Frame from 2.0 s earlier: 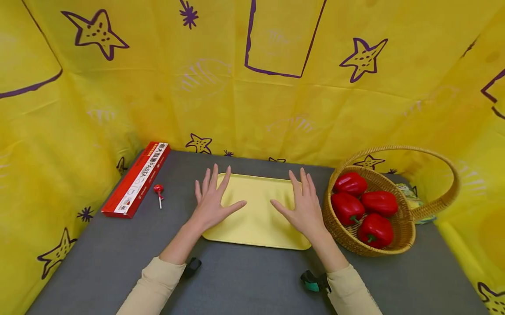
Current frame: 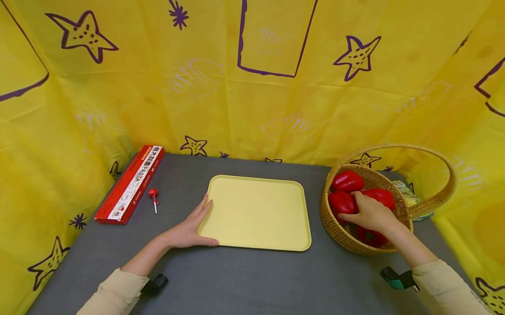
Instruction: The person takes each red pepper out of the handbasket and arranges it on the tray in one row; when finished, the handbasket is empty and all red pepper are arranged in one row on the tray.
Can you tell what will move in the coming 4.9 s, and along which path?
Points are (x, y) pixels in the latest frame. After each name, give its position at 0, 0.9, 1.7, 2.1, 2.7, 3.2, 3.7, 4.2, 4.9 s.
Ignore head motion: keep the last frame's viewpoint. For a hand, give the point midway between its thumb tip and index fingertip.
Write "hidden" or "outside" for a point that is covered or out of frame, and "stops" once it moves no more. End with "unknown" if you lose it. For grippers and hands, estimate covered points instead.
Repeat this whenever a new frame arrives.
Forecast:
red bell pepper: (342, 205) (346, 202) (351, 200) (341, 199) (315, 202) (294, 205) (278, 205) (263, 205) (251, 200)
right hand: (344, 207) (349, 205) (356, 204) (343, 204) (317, 206) (295, 207) (279, 208) (264, 205) (250, 200)

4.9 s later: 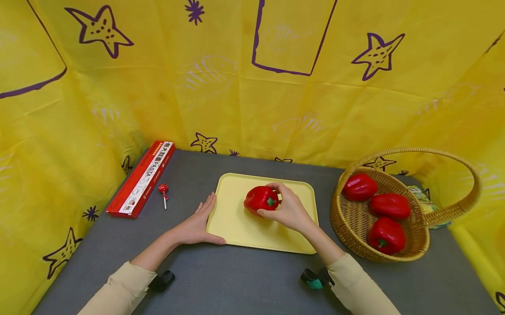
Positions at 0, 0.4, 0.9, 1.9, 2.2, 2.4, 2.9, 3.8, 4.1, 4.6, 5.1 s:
red bell pepper: (261, 200) (255, 199) (247, 197) (230, 194) (228, 194) stops
right hand: (260, 200) (252, 198) (241, 194) (222, 190) (219, 192) (219, 193) (221, 194) (234, 190) (243, 191) (260, 197) (281, 202)

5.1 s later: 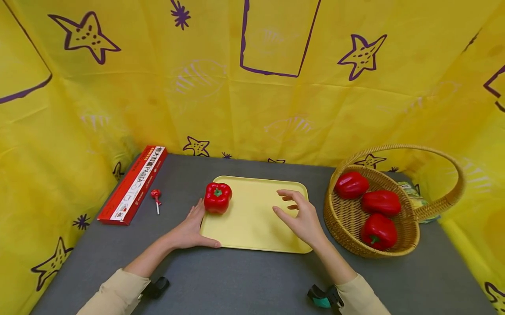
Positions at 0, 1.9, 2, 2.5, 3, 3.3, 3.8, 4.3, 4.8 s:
red bell pepper: (379, 232) (379, 232) (379, 232) (374, 230) (372, 230) (371, 230) (368, 227) (364, 223) (365, 216)
right hand: (273, 203) (359, 223) (361, 225) (364, 230) (363, 235) (365, 234) (364, 231) (360, 227) (362, 215)

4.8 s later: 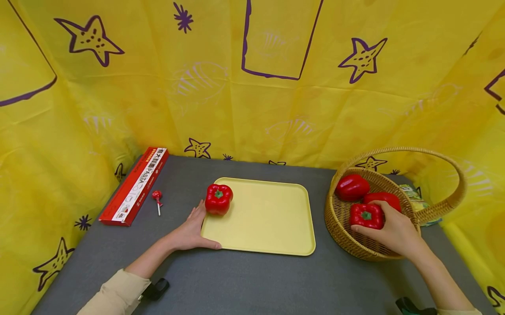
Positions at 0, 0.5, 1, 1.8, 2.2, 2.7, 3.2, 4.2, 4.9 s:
red bell pepper: (366, 218) (362, 210) (352, 206) (323, 208) (311, 210) (296, 212) (285, 212) (267, 210) (257, 207)
right hand: (363, 217) (359, 208) (348, 204) (318, 206) (306, 209) (293, 211) (282, 212) (263, 208) (253, 205)

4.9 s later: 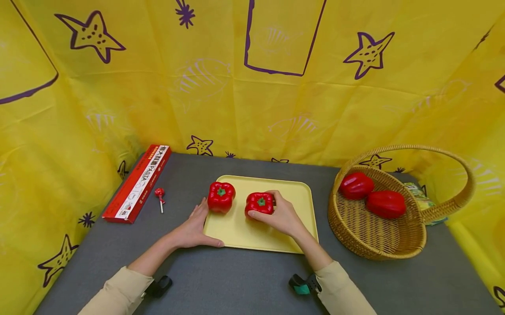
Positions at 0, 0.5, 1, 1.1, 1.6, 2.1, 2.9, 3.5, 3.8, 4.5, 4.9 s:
red bell pepper: (260, 206) (254, 202) (250, 200) stops
right hand: (256, 203) (250, 200) (246, 197) (245, 197) (243, 198) (247, 202) (258, 200) (291, 195) (307, 196) (338, 199) (347, 196)

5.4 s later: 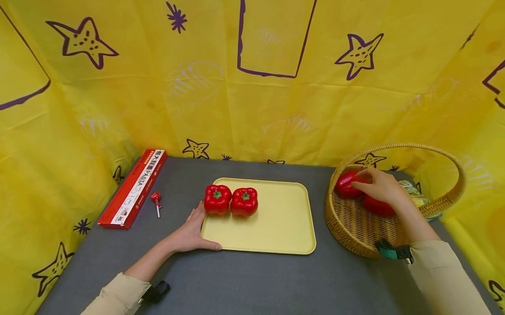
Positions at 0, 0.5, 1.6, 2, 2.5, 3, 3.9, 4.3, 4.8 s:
red bell pepper: (350, 185) (351, 184) (347, 186) (346, 191) (346, 194) (347, 198) (353, 199) (357, 199) (353, 201)
right hand: (354, 180) (360, 179) (348, 182) (345, 191) (342, 191) (342, 199) (350, 200) (354, 200) (349, 200)

